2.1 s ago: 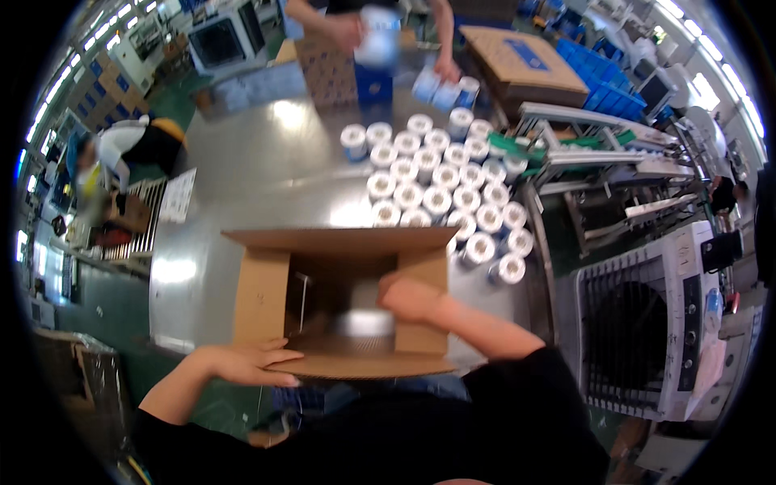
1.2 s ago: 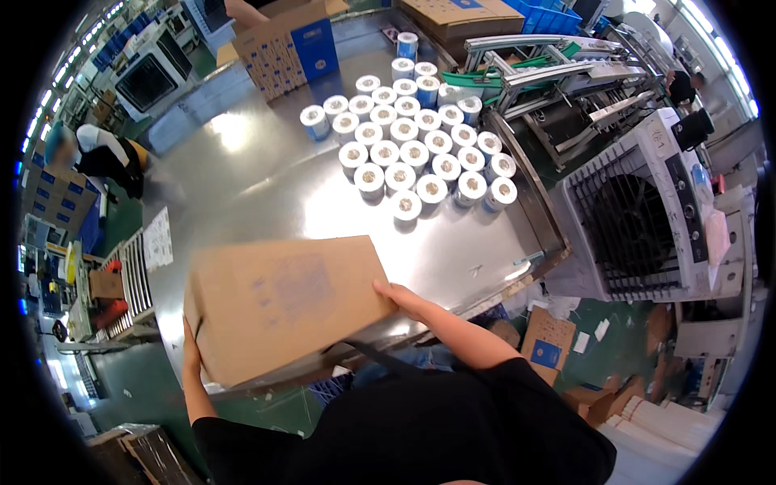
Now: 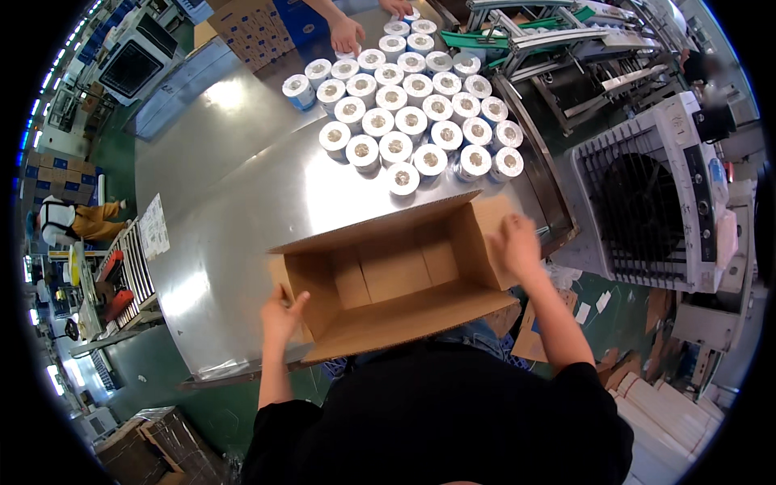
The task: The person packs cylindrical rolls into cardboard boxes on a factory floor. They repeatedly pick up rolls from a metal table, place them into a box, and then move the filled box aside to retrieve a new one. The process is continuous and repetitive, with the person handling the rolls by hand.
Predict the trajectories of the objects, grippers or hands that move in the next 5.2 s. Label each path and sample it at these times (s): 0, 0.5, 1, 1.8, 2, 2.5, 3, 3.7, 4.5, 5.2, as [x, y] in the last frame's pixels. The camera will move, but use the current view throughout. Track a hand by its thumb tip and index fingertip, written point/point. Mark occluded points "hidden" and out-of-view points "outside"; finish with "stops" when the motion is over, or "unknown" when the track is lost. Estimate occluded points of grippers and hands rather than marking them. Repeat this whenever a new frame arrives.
cardboard box with blue print: [390, 274] [378, 287] [373, 276] stops
blue and white wrapped roll: [395, 147] [395, 147] [397, 148] [312, 250] [323, 264] [309, 268] stops
blue and white wrapped roll: [403, 179] [403, 179] [405, 184] [346, 296] [330, 301] [316, 292] stops
blue and white wrapped roll: [474, 161] [474, 161] [478, 168] [424, 278] [380, 293] [352, 294] stops
blue and white wrapped roll: [507, 164] [507, 164] [510, 168] [408, 242] [368, 254] [339, 254] stops
blue and white wrapped roll: [335, 138] [335, 138] [335, 138] [335, 138] [335, 138] [335, 138] [307, 121] [365, 252] [368, 251] [371, 249]
blue and white wrapped roll: [363, 152] [363, 152] [363, 152] [363, 152] [363, 152] [363, 152] [327, 133] [378, 284] [379, 268] [379, 268]
blue and white wrapped roll: [429, 160] [429, 160] [429, 160] [429, 160] [429, 160] [429, 160] [450, 178] [410, 279] [413, 260] hidden
blue and white wrapped roll: hidden hidden hidden [442, 134] [442, 134] [442, 134] [468, 148] [404, 243] [394, 247] [404, 237]
left hand: [293, 296]/[282, 288] [377, 225]/[361, 216] [401, 178]/[410, 160] [335, 292]/[332, 276] [330, 290]/[328, 285] [335, 160]/[334, 142] [303, 132]/[299, 127] [379, 279]/[379, 272] [369, 219]/[369, 219] [363, 289]/[373, 257]
right hand: [492, 238]/[506, 219] [463, 265]/[464, 247] [481, 171]/[507, 174] [459, 284]/[429, 259] [380, 286]/[373, 259] [412, 139]/[418, 132] [458, 172]/[471, 150] [415, 272]/[409, 245] [404, 267]/[399, 253] [418, 248]/[415, 244]

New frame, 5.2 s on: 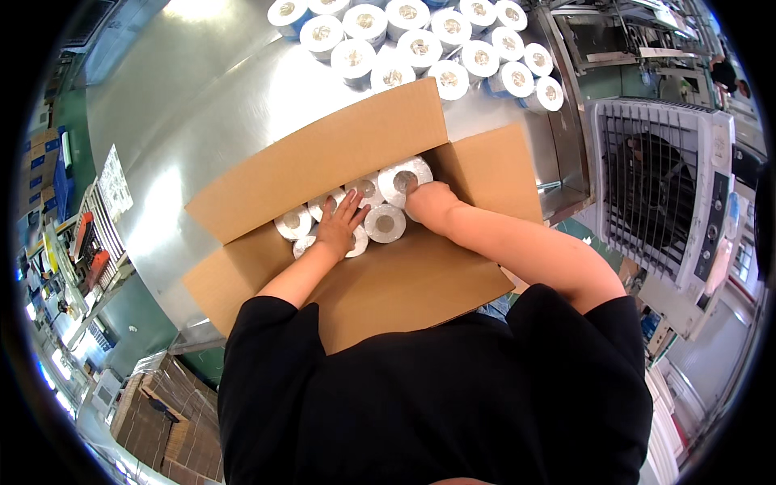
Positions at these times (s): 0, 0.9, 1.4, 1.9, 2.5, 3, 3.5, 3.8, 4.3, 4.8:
blue and white wrapped roll: [353, 59] [353, 59] [348, 64] [284, 242] [262, 244] stops
blue and white wrapped roll: [393, 76] [393, 76] [390, 85] [329, 277] [281, 276] stops
blue and white wrapped roll: [418, 48] [418, 48] [415, 51] [429, 156] [301, 228] stops
blue and white wrapped roll: [447, 81] [447, 81] [435, 87] [421, 253] [322, 268] stops
blue and white wrapped roll: hidden hidden hidden [315, 39] [315, 39] [306, 36] [326, 214] [338, 212] [333, 217] [330, 221]
blue and white wrapped roll: hidden hidden hidden [356, 24] [356, 24] [354, 33] [374, 274] [360, 257] [353, 259] [353, 259]
blue and white wrapped roll: hidden hidden hidden [466, 59] [466, 59] [464, 73] [416, 250] [399, 249] stops
blue and white wrapped roll: hidden hidden hidden [497, 46] [497, 46] [504, 63] [430, 150] [387, 200] [379, 205] [379, 205]
blue and white wrapped roll: hidden hidden hidden hidden hidden [392, 25] [392, 25] [392, 25] [383, 32] [359, 24]
blue and white wrapped roll: hidden hidden hidden hidden hidden [432, 45] [432, 45] [432, 45] [429, 47] [376, 60]
blue and white wrapped roll: hidden hidden hidden hidden [512, 105] [512, 105] [512, 105] [512, 105] [507, 107] [534, 111]
blue and white wrapped roll: hidden hidden hidden hidden [543, 93] [543, 93] [543, 93] [543, 93] [543, 94] [577, 80]
left hand: [355, 241]/[367, 205] [402, 212]/[410, 204] [382, 85]/[371, 68] [294, 285]/[293, 262] [297, 113]/[289, 114] [342, 34]/[324, 34] [361, 250]/[363, 224] [352, 251]/[355, 238] [419, 50]/[401, 28] [324, 41]/[330, 25]
right hand: [425, 204]/[421, 196] [394, 234]/[391, 226] [435, 86]/[418, 57] [480, 238]/[459, 173] [390, 119]/[390, 105] [472, 70]/[500, 67] [492, 240]/[478, 187] [407, 241]/[395, 204] [515, 112]/[547, 104] [560, 122]/[583, 101]

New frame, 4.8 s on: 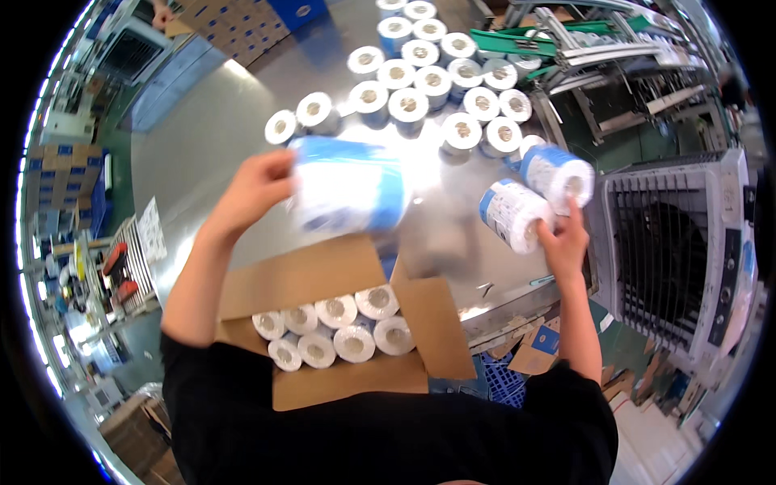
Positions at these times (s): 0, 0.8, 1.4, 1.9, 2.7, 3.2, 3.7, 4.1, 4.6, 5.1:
cardboard box with blue print: [339, 327] [339, 327] [339, 327] [339, 327] [317, 309] [323, 294] [190, 239] [138, 230] stops
blue and white wrapped roll: [339, 158] [238, 345] [238, 345] [238, 345] hidden hidden hidden hidden hidden hidden
blue and white wrapped roll: [349, 196] [257, 379] [257, 379] [257, 379] hidden hidden hidden hidden hidden hidden
blue and white wrapped roll: [515, 216] [295, 374] [295, 374] [295, 374] [295, 374] hidden hidden hidden hidden hidden
blue and white wrapped roll: [558, 176] [269, 340] [269, 340] [269, 340] [269, 340] hidden hidden hidden hidden hidden
blue and white wrapped roll: [284, 127] [284, 127] [267, 144] [308, 319] [315, 320] hidden hidden hidden hidden hidden
blue and white wrapped roll: [316, 113] [316, 113] [302, 138] [331, 363] [338, 360] hidden hidden hidden hidden hidden
blue and white wrapped roll: [461, 132] [461, 132] [438, 194] [358, 350] hidden hidden hidden hidden hidden hidden
blue and white wrapped roll: hidden [433, 119] [454, 155] [311, 329] hidden hidden hidden hidden hidden hidden
left hand: [304, 185]/[312, 165] [261, 162]/[251, 156] [279, 142]/[275, 141] [330, 355]/[330, 336] [287, 384]/[279, 379] [274, 312]/[240, 282] [178, 329]/[150, 333] [308, 436]/[286, 440] [372, 442]/[346, 450] outside
right hand: [541, 224]/[567, 196] [364, 211]/[375, 173] [439, 193]/[453, 161] [393, 342]/[374, 295] [349, 338]/[351, 327] [378, 350]/[389, 318] [201, 249]/[207, 230] [371, 339]/[373, 337] [425, 334]/[426, 329] [407, 354]/[402, 347]

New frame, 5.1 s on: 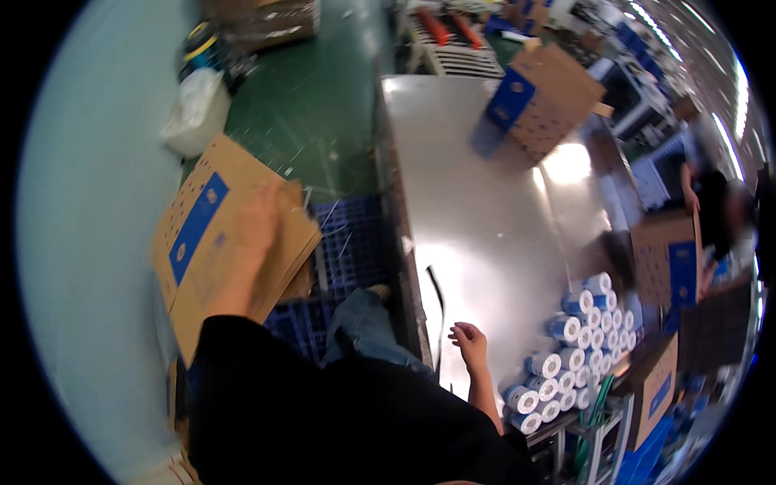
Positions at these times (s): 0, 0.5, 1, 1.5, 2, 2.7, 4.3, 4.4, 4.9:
cardboard box with blue print: [224, 242] [575, 314] [572, 363] [529, 324] [548, 330] [556, 310] [531, 278] [547, 359] [505, 346]
left hand: [269, 205]/[276, 182] [413, 296]/[451, 304] [526, 261]/[539, 245] [530, 244]/[539, 230] [537, 253]/[547, 239] [520, 193]/[519, 184] [488, 174]/[487, 198] [474, 247]/[470, 249] [492, 239]/[490, 227]
right hand: [456, 328]/[456, 324] [539, 321]/[594, 304] [566, 380]/[573, 384] [434, 390]/[434, 387] [508, 427]/[520, 427] [547, 384]/[545, 382] [566, 341]/[573, 321] [528, 293]/[525, 290] [509, 415]/[520, 418]

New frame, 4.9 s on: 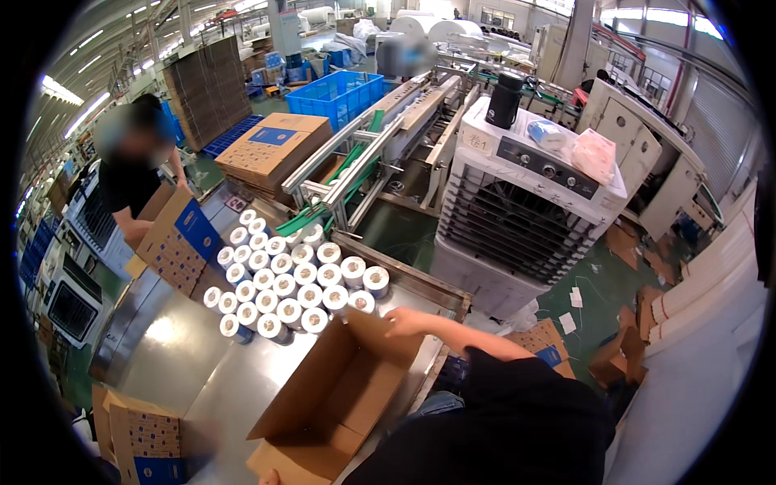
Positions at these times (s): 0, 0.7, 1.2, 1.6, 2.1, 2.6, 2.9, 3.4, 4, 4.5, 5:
cardboard box with blue print: [337, 398] [343, 416] [345, 400] stops
blue and white wrapped roll: hidden [271, 303] [283, 314] [258, 314] [305, 430] [285, 419] [285, 419] [285, 419] [285, 419] hidden hidden
blue and white wrapped roll: hidden [294, 314] [312, 327] [284, 317] [332, 451] [333, 459] [333, 459] [333, 459] [333, 459] hidden hidden
blue and white wrapped roll: hidden [347, 302] [358, 305] [365, 297] [363, 422] [355, 441] [355, 441] [355, 441] [355, 441] hidden hidden
blue and white wrapped roll: hidden [357, 277] [363, 276] [369, 268] [323, 400] [301, 401] [301, 401] [301, 401] [301, 401] hidden hidden
blue and white wrapped roll: hidden hidden hidden hidden [235, 313] [235, 313] [241, 320] [282, 359] [325, 390] [326, 394] [327, 398]
blue and white wrapped roll: hidden [262, 336] [262, 336] [262, 336] [262, 336] [262, 336] [263, 340] [307, 403] [357, 411] stops
blue and white wrapped roll: hidden [329, 301] [329, 301] [329, 301] [329, 301] [329, 301] [338, 306] [323, 280] [370, 391] stops
blue and white wrapped roll: hidden hidden hidden hidden [315, 279] [315, 279] [332, 282] [320, 234] [348, 371] stops
blue and white wrapped roll: hidden hidden hidden hidden hidden hidden [264, 313] [264, 313] [264, 313] [267, 315] [263, 363]
blue and white wrapped roll: hidden hidden hidden hidden hidden hidden [283, 298] [283, 298] [283, 298] [287, 302] [244, 387]
blue and white wrapped roll: hidden hidden hidden hidden [295, 305] [295, 305] [295, 305] [295, 305] [295, 305] [313, 329] [316, 279]
blue and white wrapped roll: hidden hidden hidden hidden hidden hidden [309, 291] [309, 291] [309, 291] [317, 302] [310, 229]
left hand: [280, 467]/[273, 470] [293, 384]/[282, 389] [310, 328]/[299, 319] [269, 324]/[263, 321] [325, 444]/[321, 440] [251, 342]/[245, 327] [258, 339]/[257, 328] [273, 387]/[274, 379] [345, 399]/[345, 392] [289, 301]/[274, 306] [226, 380]/[221, 366]
right hand: [382, 339]/[374, 320] [393, 361]/[381, 349] [372, 306]/[381, 281] [372, 288]/[377, 270] [355, 413]/[335, 403] [298, 322]/[295, 315] [339, 306]/[336, 282] [340, 280]/[329, 248] [360, 391]/[352, 382] [315, 326]/[322, 302] [335, 275]/[322, 254]

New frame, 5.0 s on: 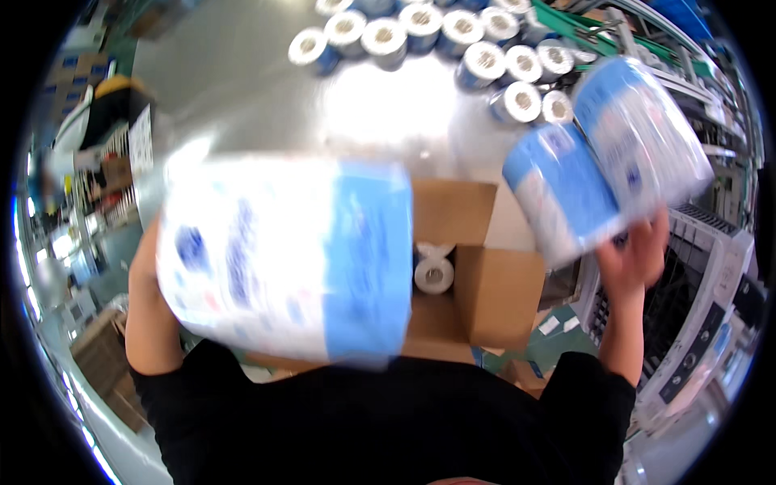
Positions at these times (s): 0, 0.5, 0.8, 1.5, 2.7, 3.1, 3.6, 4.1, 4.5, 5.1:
blue and white wrapped roll: [348, 148] [275, 264] [263, 252] [263, 252] [263, 252] [263, 252] [263, 252] hidden hidden hidden
blue and white wrapped roll: [285, 257] [292, 296] [286, 289] [286, 289] [286, 289] [286, 289] [286, 289] hidden hidden hidden
blue and white wrapped roll: [564, 194] [336, 293] [327, 289] [327, 289] [327, 289] [327, 289] [327, 289] hidden hidden hidden
blue and white wrapped roll: [640, 136] [327, 252] [316, 254] [316, 254] [316, 254] [316, 254] [316, 254] hidden hidden hidden
blue and white wrapped roll: hidden [330, 30] [330, 30] [344, 62] [353, 252] [353, 252] [353, 252] [353, 252] [353, 252] hidden
blue and white wrapped roll: hidden [366, 40] [366, 40] [383, 87] [359, 290] [359, 290] [359, 290] [359, 290] [359, 290] hidden
blue and white wrapped roll: hidden [510, 111] [510, 111] [511, 134] [406, 291] [406, 291] [406, 291] [406, 291] [406, 291] hidden
blue and white wrapped roll: hidden [549, 144] [549, 144] [547, 138] [403, 252] [403, 252] [403, 252] [403, 252] [403, 252] hidden
blue and white wrapped roll: hidden hidden hidden hidden [401, 52] [403, 44] [312, 142] [228, 281] [229, 279] hidden
blue and white wrapped roll: hidden hidden hidden hidden [444, 78] [442, 67] [267, 139] [243, 334] [246, 320] hidden
blue and white wrapped roll: hidden hidden hidden hidden [487, 97] [475, 91] [523, 128] [305, 327] [288, 322] hidden
blue and white wrapped roll: hidden hidden hidden hidden [528, 109] [514, 98] [579, 100] [284, 275] [275, 277] hidden
blue and white wrapped roll: hidden hidden hidden [325, 8] [325, 8] [325, 8] [325, 8] [325, 8] [325, 8] [298, 26]
blue and white wrapped roll: hidden hidden hidden hidden [548, 121] [548, 121] [548, 121] [548, 121] [548, 121] [540, 150]
left hand: [257, 221]/[265, 179] [296, 292]/[300, 278] [349, 49]/[336, 31] [366, 80]/[358, 70] [357, 173]/[351, 170] [433, 76]/[418, 56] [243, 148]/[257, 128] [250, 312]/[256, 298] [252, 72]/[254, 53] [283, 58]/[297, 42]
right hand: [586, 225]/[613, 187] [335, 287]/[333, 255] [481, 154]/[487, 141] [521, 133]/[550, 140] [435, 214]/[442, 200] [473, 97]/[510, 102] [542, 155]/[572, 125] [314, 314]/[300, 281] [463, 167]/[470, 144] [545, 159]/[557, 154]

